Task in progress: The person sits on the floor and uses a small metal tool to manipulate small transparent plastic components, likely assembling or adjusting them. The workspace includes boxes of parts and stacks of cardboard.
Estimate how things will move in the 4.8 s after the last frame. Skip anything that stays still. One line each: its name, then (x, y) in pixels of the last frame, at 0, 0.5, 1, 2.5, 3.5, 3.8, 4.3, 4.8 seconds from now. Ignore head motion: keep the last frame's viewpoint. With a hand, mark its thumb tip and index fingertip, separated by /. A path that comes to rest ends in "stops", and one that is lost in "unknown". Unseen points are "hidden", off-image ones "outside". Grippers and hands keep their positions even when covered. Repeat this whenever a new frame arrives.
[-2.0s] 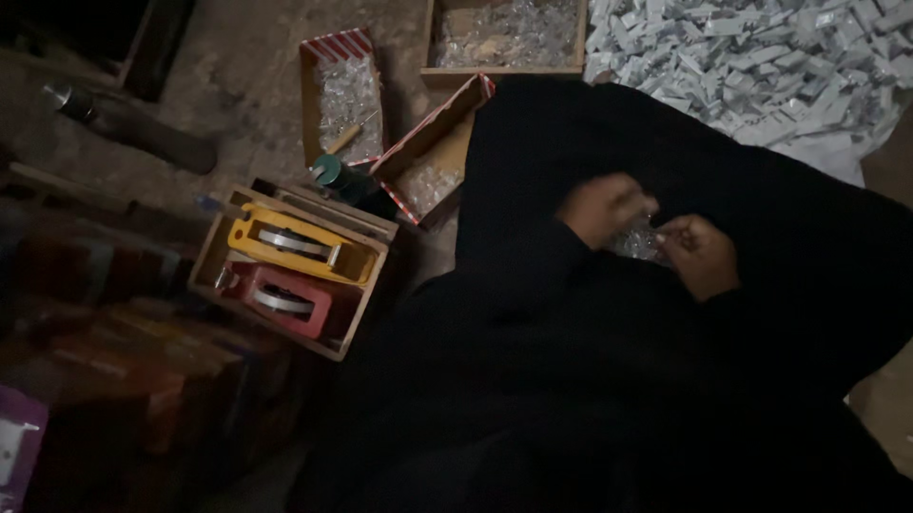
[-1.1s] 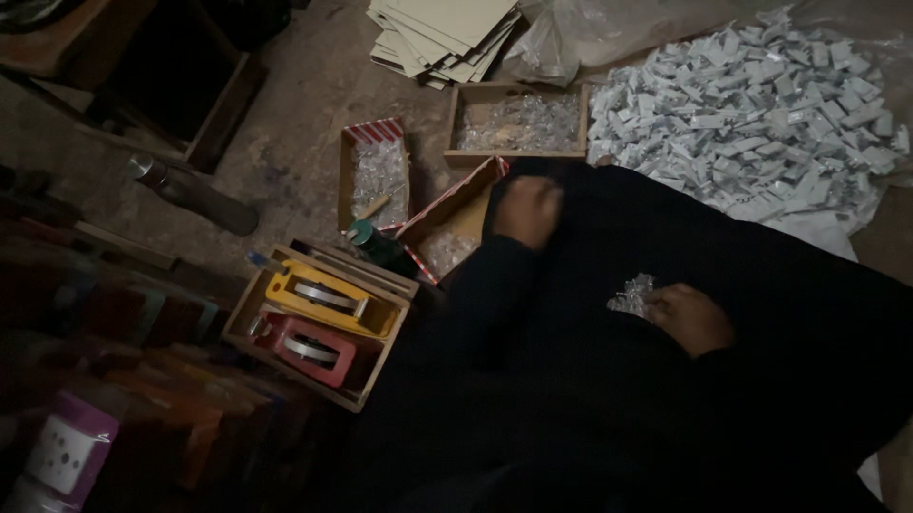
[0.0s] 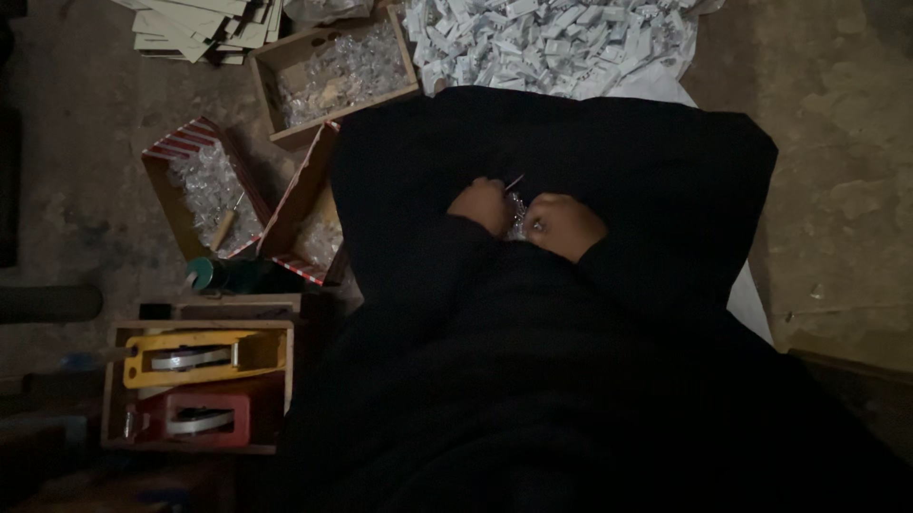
thin metal tool: (514, 184) (509, 180) (514, 181) (534, 196) (515, 180) (511, 175) (504, 173) (512, 180)
small clear plastic component: hidden (521, 201) (524, 199) (548, 190) (526, 204) (523, 199) stops
left hand: (506, 206)/(495, 196) (514, 203)/(514, 203) (513, 207)/(517, 207) (518, 209)/(528, 201) (514, 202)/(517, 205) stops
right hand: (530, 234)/(530, 229) (532, 206)/(533, 206) (535, 207)/(534, 201) (557, 178)/(547, 182) (527, 215)/(525, 197) (533, 204)/(529, 211) stops

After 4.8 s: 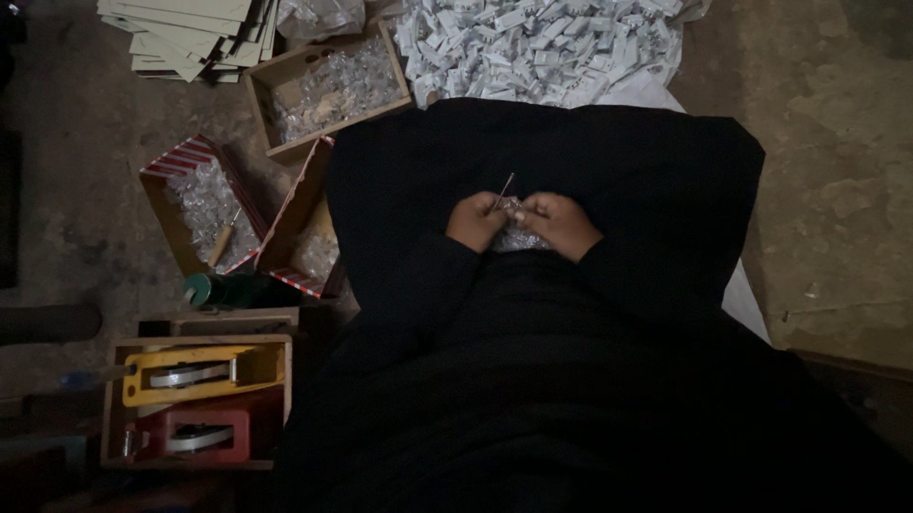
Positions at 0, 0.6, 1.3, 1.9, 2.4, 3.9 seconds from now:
thin metal tool: (504, 190) (499, 186) (473, 195) (301, 220) (511, 209) (507, 200)
left hand: (506, 213)/(511, 212) (496, 202)/(495, 209) (481, 188)/(480, 179) (320, 229)/(300, 226) (500, 233)/(493, 224) (509, 221)/(513, 223)
right hand: (522, 214)/(521, 215) (525, 214)/(528, 219) (521, 222)/(517, 214) (537, 207)/(534, 195) (564, 185)/(563, 169) (526, 216)/(524, 220)

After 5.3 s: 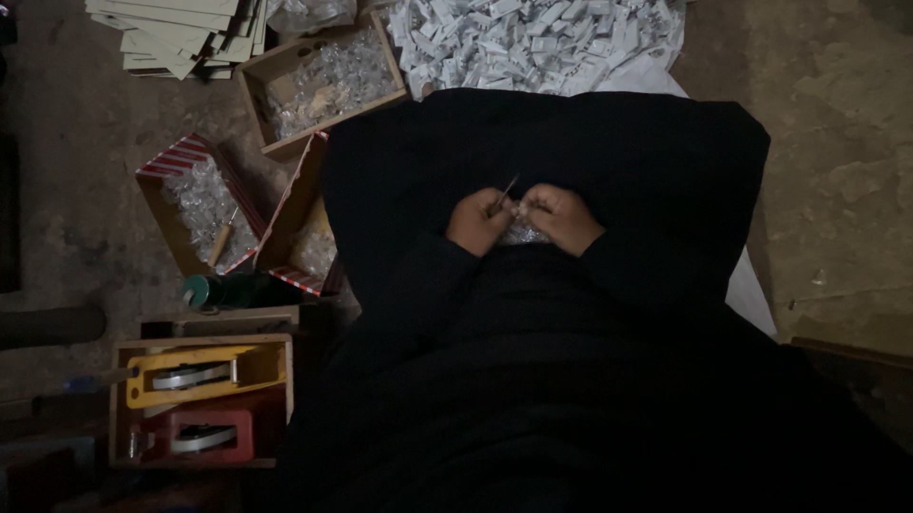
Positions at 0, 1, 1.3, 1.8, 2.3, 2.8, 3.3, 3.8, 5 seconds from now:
thin metal tool: (506, 191) (519, 203) (520, 204) (520, 195) (511, 195) (492, 178) (507, 184) (505, 185) (511, 196)
small clear plastic component: (518, 208) (534, 193) (531, 197) (520, 202) (514, 210) (513, 207) (513, 205) (510, 204) (510, 211)
left hand: (511, 211)/(512, 211) (510, 217)/(516, 208) (506, 219)/(514, 214) (507, 213)/(504, 207) (500, 206)/(494, 205) (487, 190)/(481, 189) (501, 210)/(505, 207) (502, 210)/(507, 208) (507, 211)/(509, 199)
right hand: (525, 211)/(519, 211) (541, 188)/(531, 191) (536, 192)/(528, 192) (521, 200)/(520, 182) (518, 211)/(518, 217) (516, 237)/(520, 245) (520, 216)/(520, 216) (516, 209)/(515, 215) (517, 211)/(514, 209)

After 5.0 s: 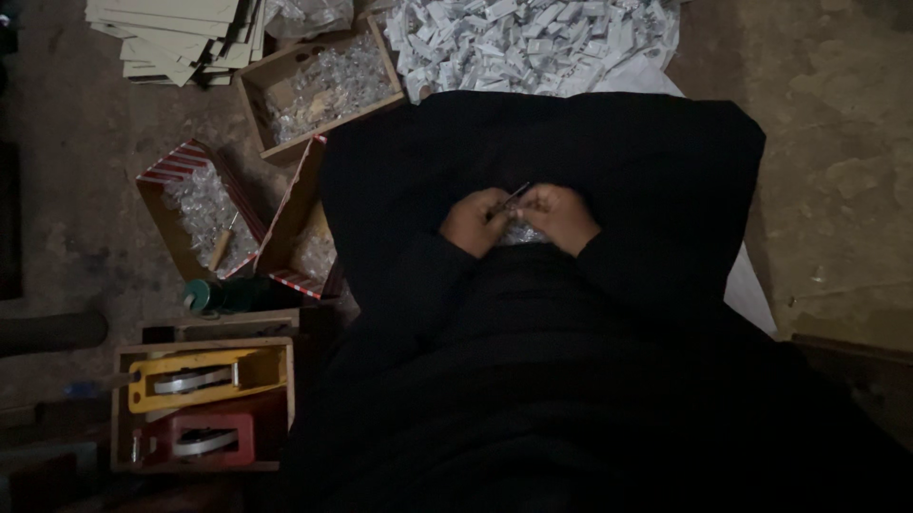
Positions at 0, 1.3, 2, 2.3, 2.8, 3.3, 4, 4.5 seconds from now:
thin metal tool: (515, 195) (473, 178) (507, 187) (503, 181) (512, 190) (514, 193) stops
small clear plastic component: hidden hidden (513, 209) (514, 204) (512, 211) (521, 205) (532, 195) (522, 196)
left hand: (511, 211)/(513, 198) (458, 197)/(455, 190) (506, 209)/(508, 209) (501, 210)/(505, 207) (508, 216)/(509, 213) (505, 213)/(506, 210) (502, 221)/(506, 221) (504, 213)/(502, 207)
right hand: (521, 211)/(518, 209) (553, 184)/(548, 178) (519, 208)/(514, 207) (526, 206)/(525, 210) (521, 214)/(516, 214) (526, 202)/(522, 207) (529, 190)/(525, 191) (519, 203)/(516, 191)

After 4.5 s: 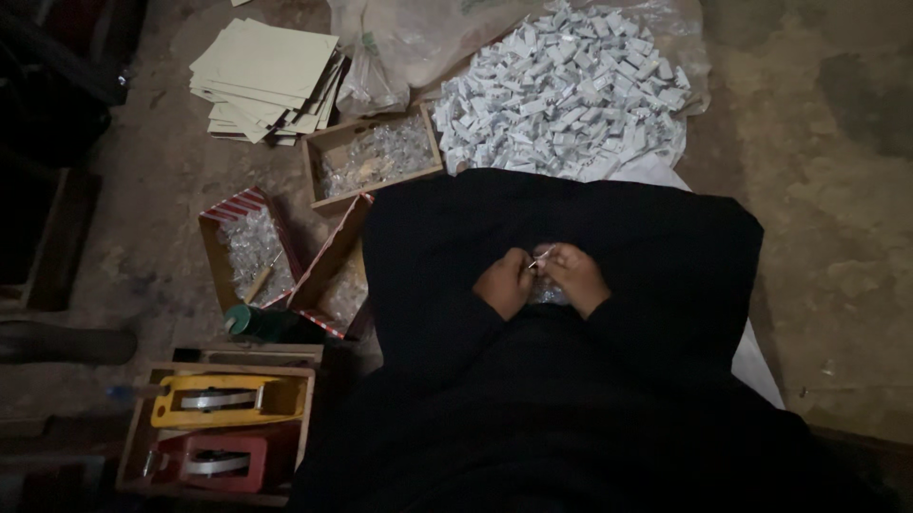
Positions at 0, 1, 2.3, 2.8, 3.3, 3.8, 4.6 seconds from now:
small clear plastic component: (544, 256) (539, 271) (532, 269) (534, 269) (537, 274) stops
right hand: (541, 262)/(539, 252) (536, 280)/(537, 278) (543, 277)/(545, 277) (546, 274)/(544, 273) (545, 277)/(543, 275) (545, 276)/(542, 274) (541, 280)/(538, 280)

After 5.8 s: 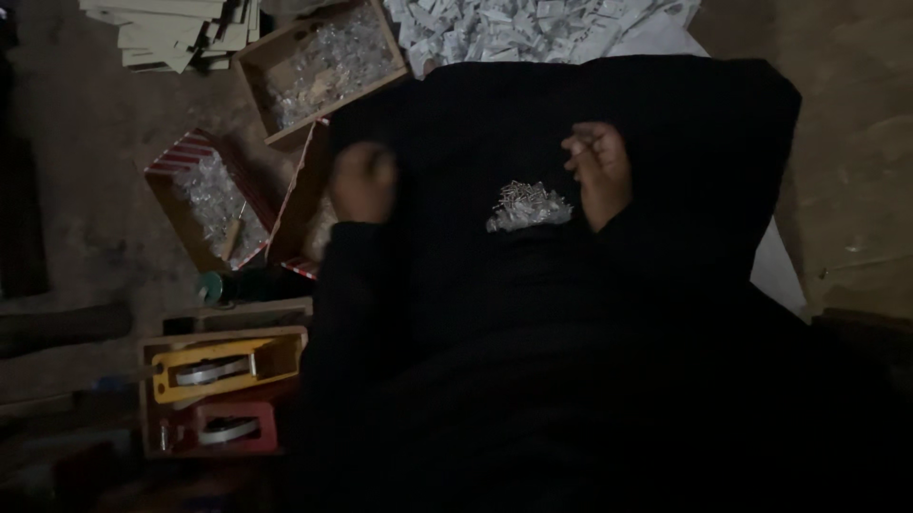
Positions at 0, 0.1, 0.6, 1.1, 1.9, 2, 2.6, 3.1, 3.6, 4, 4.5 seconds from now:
thin metal tool: (377, 161) (470, 160) (514, 161) (502, 155) (519, 167) (517, 166) (517, 166) (520, 168) (519, 166) (521, 169) (524, 178)
left hand: (383, 156)/(376, 145) (455, 181)/(454, 175) (502, 188)/(503, 183) (506, 184)/(509, 183) (512, 193)/(517, 191) (513, 193)/(516, 193) (510, 194)/(512, 194) (515, 191)/(521, 190) (518, 193)/(515, 194) (514, 195)/(517, 195) (523, 196)/(521, 192)
right hand: (576, 144)/(576, 128) (590, 135)/(593, 114) (565, 143)/(565, 127) (535, 182)/(534, 187) (531, 184)/(529, 188) (532, 184)/(531, 190) (536, 181)/(532, 184) (535, 176)/(536, 183) (534, 176)/(535, 184) (534, 178)/(534, 189) (536, 189)/(529, 188)

